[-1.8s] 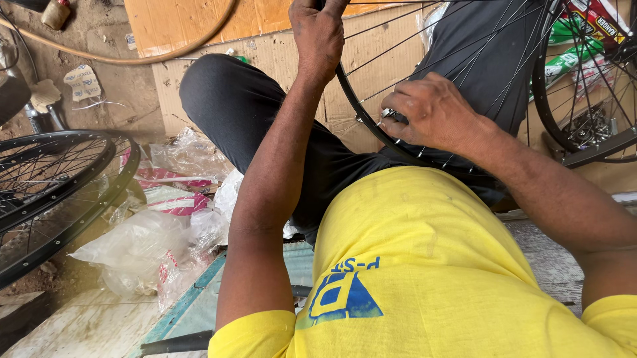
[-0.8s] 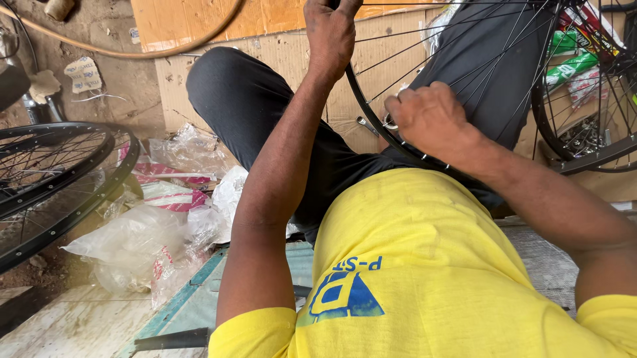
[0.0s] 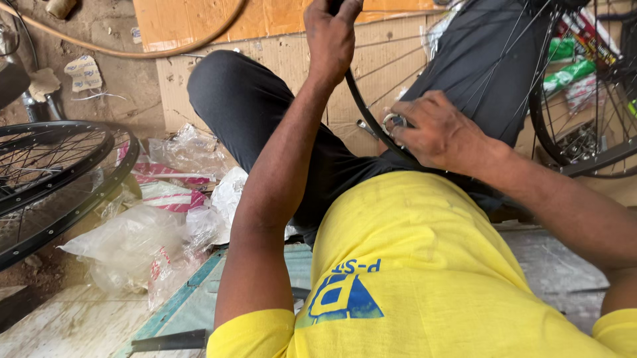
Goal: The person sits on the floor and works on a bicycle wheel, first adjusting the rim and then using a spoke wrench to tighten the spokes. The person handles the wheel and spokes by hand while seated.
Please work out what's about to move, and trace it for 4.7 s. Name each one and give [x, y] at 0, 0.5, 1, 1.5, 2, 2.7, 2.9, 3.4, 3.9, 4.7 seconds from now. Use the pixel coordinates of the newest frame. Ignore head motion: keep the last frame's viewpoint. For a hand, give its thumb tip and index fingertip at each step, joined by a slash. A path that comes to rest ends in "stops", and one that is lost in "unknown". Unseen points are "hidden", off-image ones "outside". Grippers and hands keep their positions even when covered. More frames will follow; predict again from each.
round metal spoke wrench: [393, 122] [392, 124] [390, 125] [382, 118] [387, 119] [390, 123] [385, 125] [396, 96] [386, 122] [393, 122]
left hand: outside/[357, 10] outside outside outside outside/[350, 1] outside outside [352, 1]/outside outside/[353, 13] outside/[357, 12]
right hand: [407, 133]/[397, 128] [404, 139]/[394, 131] [406, 138]/[393, 126] [391, 120]/[386, 108] [385, 141]/[382, 125] [388, 143]/[376, 116] [405, 117]/[396, 106] [404, 108]/[402, 101] [391, 134]/[386, 113] [407, 114]/[394, 110]

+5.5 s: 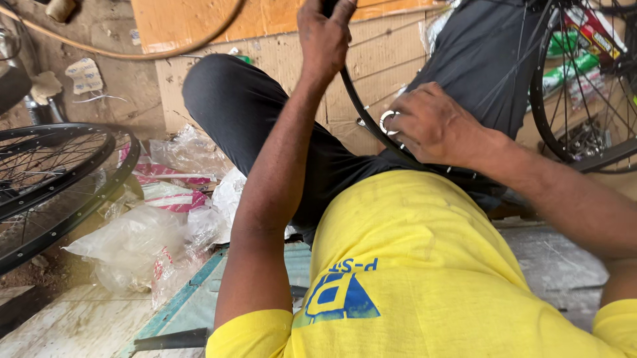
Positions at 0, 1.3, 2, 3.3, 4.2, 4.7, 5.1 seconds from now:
black spoked bicycle wheel without tire: [562, 2] outside outside outside outside outside outside
round metal spoke wrench: [390, 122] [384, 123] [383, 113] [383, 122] [385, 116] [397, 89] [388, 122]
left hand: outside/[349, 3] outside outside [346, 1]/outside outside [345, 0]/outside [357, 3]/outside
right hand: [396, 136]/[390, 125] [396, 114]/[393, 111] [387, 130]/[386, 121] [391, 133]/[388, 124] [379, 115]/[397, 115] [402, 103]/[407, 93] [391, 140]/[388, 127]

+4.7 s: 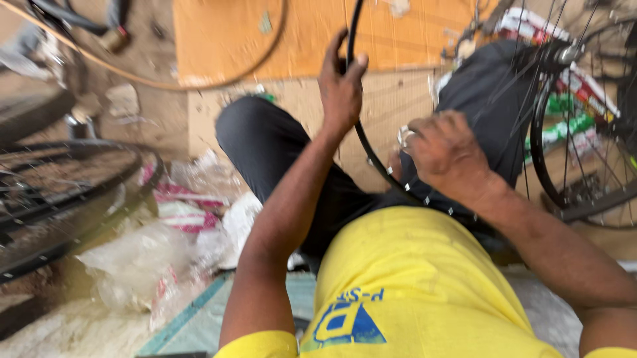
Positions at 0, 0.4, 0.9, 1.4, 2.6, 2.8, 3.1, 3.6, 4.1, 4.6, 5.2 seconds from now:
black spoked bicycle wheel without tire: [553, 56] [551, 69] [549, 62] [533, 55] [548, 64] [549, 68] [549, 68] [548, 64] [521, 64] [518, 62] [535, 53]
round metal spoke wrench: [406, 137] [396, 166] [396, 167] [384, 163] [391, 160] [410, 147] [396, 159] [393, 151] [397, 145] [399, 129] [392, 152]
left hand: [364, 58]/[344, 29] [375, 61]/[358, 30] [373, 53]/[359, 26] [360, 49]/[346, 23] [365, 49]/[352, 20] [364, 53]/[356, 27] [365, 53]/[359, 33] [364, 55]/[358, 37] [357, 53]/[353, 48] [357, 65]/[349, 51] [361, 52]/[354, 35]
right hand: [409, 150]/[415, 142] [397, 182]/[395, 170] [399, 173]/[396, 154] [396, 169]/[381, 152] [394, 172]/[393, 164] [400, 159]/[408, 152] [390, 166]/[402, 159] [391, 154]/[396, 151] [403, 151]/[408, 143] [392, 144]/[407, 125] [384, 160]/[399, 148]

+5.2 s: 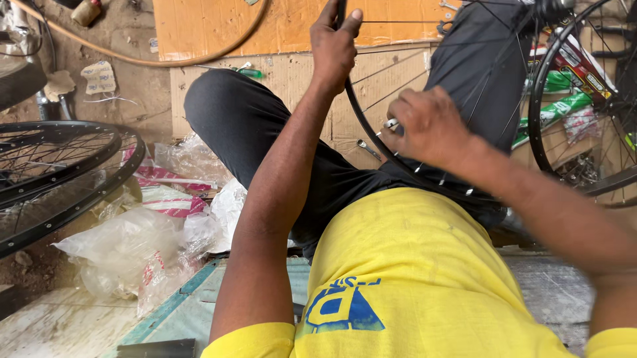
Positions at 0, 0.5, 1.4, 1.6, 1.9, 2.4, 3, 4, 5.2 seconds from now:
black spoked bicycle wheel without tire: [549, 7] [555, 20] [561, 18] [560, 21] [562, 23] [548, 22] [547, 22] [551, 19] [552, 17]
round metal spoke wrench: [392, 124] [390, 131] [396, 136] [394, 139] [406, 115] [380, 127] [375, 129] [383, 124] [384, 124]
left hand: [356, 15]/outside [364, 13]/outside [363, 13]/outside [363, 11]/outside [364, 15]/outside [354, 10]/outside [355, 14]/outside [356, 10]/[353, 7] [355, 12]/outside
right hand: [383, 134]/[399, 119] [388, 132]/[397, 127] [396, 144]/[391, 123] [404, 146]/[393, 131] [405, 121]/[403, 115] [383, 137]/[383, 129] [392, 128]/[390, 119] [388, 140]/[389, 122] [386, 129]/[391, 122]

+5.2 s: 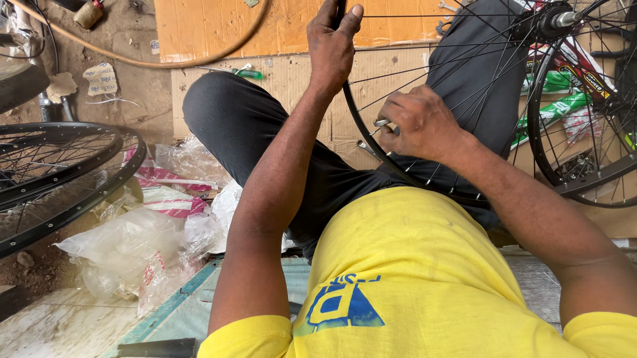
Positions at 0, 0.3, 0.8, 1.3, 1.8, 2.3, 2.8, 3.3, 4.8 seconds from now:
black spoked bicycle wheel without tire: [553, 21] [564, 9] [555, 23] [559, 24] [543, 38] [532, 30] [527, 31] [549, 28] [556, 19]
round metal spoke wrench: [384, 124] [395, 96] [383, 132] [385, 130] [382, 136] [380, 133] [381, 131] [391, 117] [406, 126]
left hand: [357, 11]/outside [355, 18]/outside [363, 18]/outside [367, 20]/outside [366, 26]/outside [361, 22]/outside [364, 21]/outside [360, 24]/[350, 9] [362, 9]/[357, 20]
right hand: [386, 130]/[391, 123] [408, 102]/[401, 97] [386, 146]/[380, 120] [394, 144]/[386, 117] [392, 140]/[380, 125] [387, 145]/[385, 130] [398, 128]/[381, 112] [396, 136]/[398, 127] [412, 130]/[410, 128]

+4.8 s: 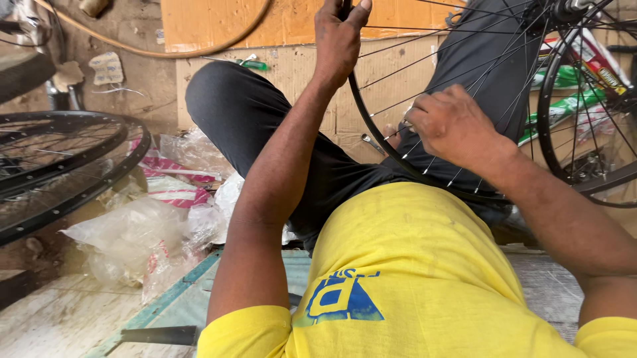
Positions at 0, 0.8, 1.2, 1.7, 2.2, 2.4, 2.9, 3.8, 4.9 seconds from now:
round metal spoke wrench: [409, 119] [393, 129] [393, 128] [392, 136] [392, 129] [401, 125] [396, 129] [389, 130] [406, 111]
left hand: outside/[359, 11] outside/[360, 9] [360, 1]/[357, 6] [358, 2]/outside [358, 2]/[357, 0] [358, 2]/[356, 5] [358, 2]/outside [360, 2]/[358, 4] outside
right hand: [415, 124]/[413, 122] [398, 140]/[397, 124] [395, 144]/[391, 119] [397, 140]/[391, 125] [396, 139]/[395, 128] [403, 130]/[408, 119] [386, 135]/[403, 127] [391, 134]/[386, 122] [407, 125]/[406, 118]

